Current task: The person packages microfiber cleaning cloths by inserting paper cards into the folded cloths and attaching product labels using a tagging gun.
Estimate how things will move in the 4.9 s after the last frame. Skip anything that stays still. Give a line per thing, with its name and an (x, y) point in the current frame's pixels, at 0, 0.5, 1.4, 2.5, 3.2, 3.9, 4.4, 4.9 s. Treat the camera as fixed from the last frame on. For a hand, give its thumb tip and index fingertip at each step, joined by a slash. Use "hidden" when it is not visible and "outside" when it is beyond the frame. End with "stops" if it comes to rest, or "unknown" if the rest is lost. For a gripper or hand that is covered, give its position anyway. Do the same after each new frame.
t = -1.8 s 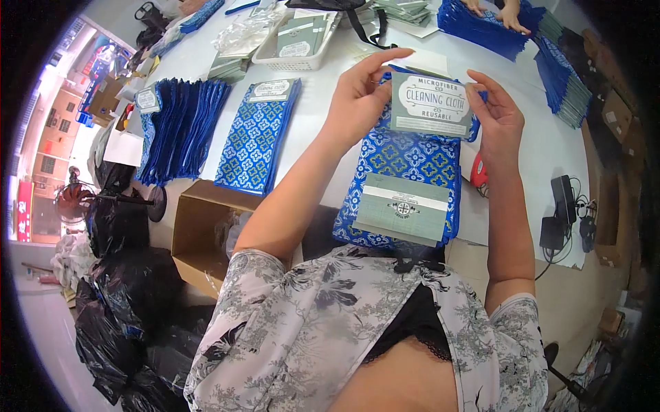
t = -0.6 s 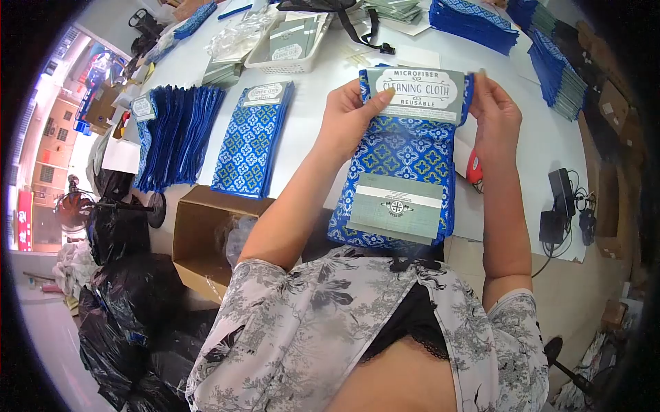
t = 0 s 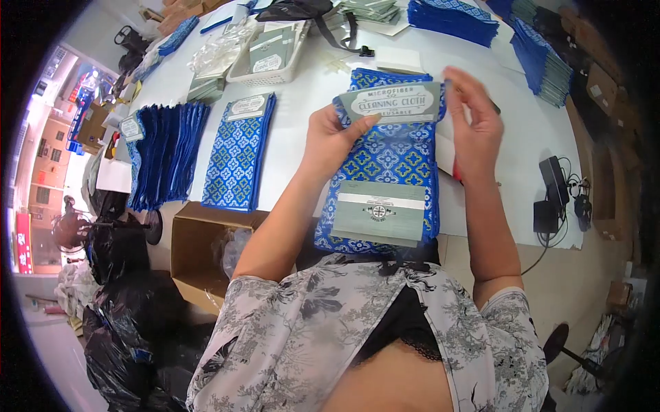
blue patterned microfiber cloth: (386, 160) (397, 178) (391, 179) (386, 155) (386, 151) (383, 153) (389, 158) (386, 154)
folded green cleaning cloth label card: (392, 104) (406, 159) (403, 160) (382, 98) (378, 88) (379, 91) (392, 88) (385, 79)
red tagging gun: (457, 171) (457, 171) (457, 171) (457, 171) (457, 171) (457, 171) (457, 171) (472, 167)
left hand: (376, 121)/(375, 109) (383, 160)/(389, 149) (383, 164)/(389, 151) (368, 118)/(366, 102) (364, 108)/(362, 93) (366, 111)/(364, 94) (373, 111)/(374, 99) (369, 106)/(371, 101)
right hand: (448, 89)/(448, 74) (411, 388)/(381, 391) (394, 407)/(360, 405) (454, 93)/(452, 79) (447, 78)/(446, 73) (437, 75)/(439, 68) (426, 110)/(428, 96) (483, 192)/(489, 170)

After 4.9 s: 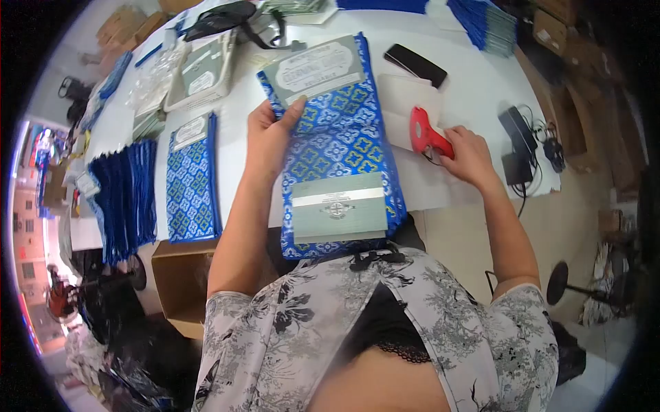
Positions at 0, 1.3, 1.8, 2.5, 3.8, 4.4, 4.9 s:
blue patterned microfiber cloth: (332, 146) (318, 152) (314, 156) (322, 164) (317, 162) (319, 160) (322, 159)
folded green cleaning cloth label card: (315, 69) (304, 72) stops
red tagging gun: (428, 136) (339, 114) (332, 113) (335, 115) (317, 119) (327, 116) (332, 114)
left hand: (304, 101)/(305, 95) (292, 104)/(295, 89) (292, 107)/(293, 88) (293, 114)/(287, 99) (297, 114)/(294, 98) stops
right hand: (446, 158)/(447, 135) (323, 132)/(329, 116) (319, 133)/(323, 124) (320, 136)/(320, 126) (345, 149)/(328, 133) (377, 132)/(368, 124) (399, 145)/(376, 147)

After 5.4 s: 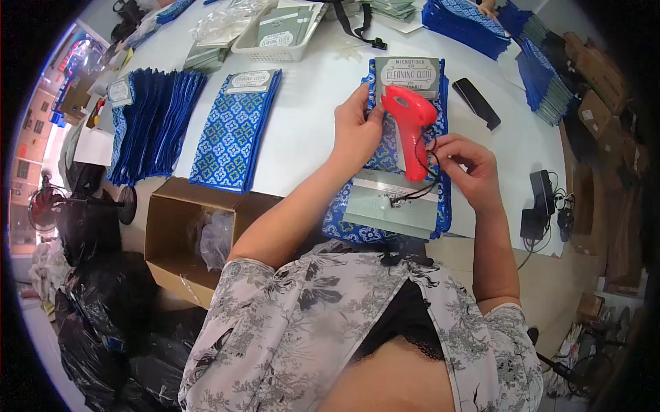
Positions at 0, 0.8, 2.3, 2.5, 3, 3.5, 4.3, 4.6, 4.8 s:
blue patterned microfiber cloth: (386, 157) (386, 158) (395, 161) (391, 173) (393, 172) (395, 147) (398, 152) (393, 154) (392, 155)
folded green cleaning cloth label card: (407, 76) (408, 77) (423, 68) (433, 81) (432, 80) (407, 74) (413, 92) (401, 99) (395, 99)
red tagging gun: (411, 119) (410, 120) (434, 118) (436, 130) (441, 134) (479, 132) (495, 95) (504, 108) (478, 135)
left hand: (383, 107)/(387, 91) (384, 106)/(389, 90) (389, 109)/(390, 85) (393, 111)/(395, 90) (392, 116)/(400, 82) (381, 103)/(376, 75) (415, 81)/(419, 30) (408, 115)/(419, 99) (406, 107)/(410, 95)
right hand: (441, 159)/(435, 154) (426, 165)/(428, 134) (405, 148)/(410, 134) (400, 151)/(410, 128) (404, 149)/(413, 127) (437, 147)/(442, 137) (449, 97)/(464, 85) (467, 104)/(474, 98) (459, 144)/(465, 128)

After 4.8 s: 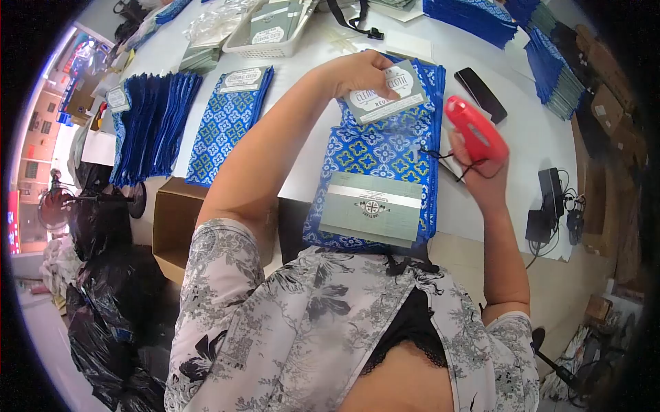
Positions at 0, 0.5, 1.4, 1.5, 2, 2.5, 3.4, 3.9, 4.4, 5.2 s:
blue patterned microfiber cloth: (382, 152) (378, 154) (380, 156) (378, 156) (377, 156) (378, 158) (386, 167) (380, 159) (383, 161) (380, 155)
folded green cleaning cloth label card: (385, 93) (386, 95) (396, 101) (398, 101) (410, 95) (408, 98) (424, 102) (411, 102) (420, 111) (408, 102)
red tagging gun: (475, 131) (456, 128) (456, 127) (455, 128) (447, 142) (441, 146) (444, 144) (449, 151) (453, 166) (506, 163)
left hand: (396, 100)/(401, 88) (398, 105)/(406, 90) (398, 104)/(407, 84) (399, 106)/(410, 87) (400, 109)/(414, 88) (400, 114)/(412, 88) (417, 119)/(419, 91) (401, 110)/(409, 89) (406, 118)/(422, 99) (391, 108)/(402, 89)
right hand: (453, 140)/(460, 123) (436, 136)/(443, 131) (438, 139)/(445, 140) (435, 141)/(442, 140) (437, 155)/(449, 138) (437, 151)/(447, 136) (436, 158)/(447, 141) (442, 165)/(451, 150) (455, 178)/(461, 156) (500, 176)/(510, 169)

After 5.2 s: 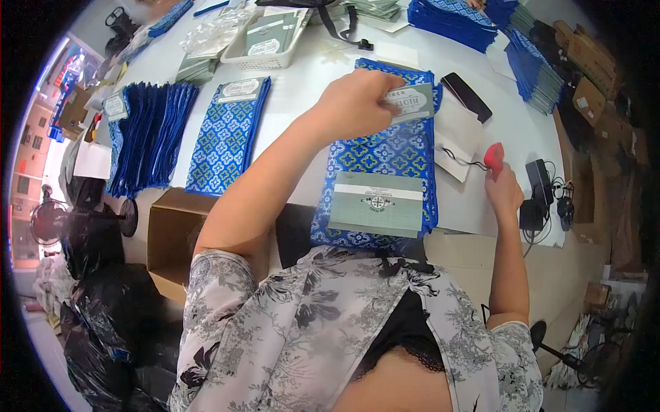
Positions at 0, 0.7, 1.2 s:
blue patterned microfiber cloth: (384, 152) (384, 167) (371, 246)
folded green cleaning cloth label card: (406, 103) (403, 130) hidden
red tagging gun: (495, 159) (476, 178) (476, 178)
left hand: (392, 109)/(401, 92) (391, 139)/(397, 118) (365, 214)/(378, 191)
right hand: (490, 171)/(499, 163) (414, 246)/(407, 203) (401, 229)/(416, 177)

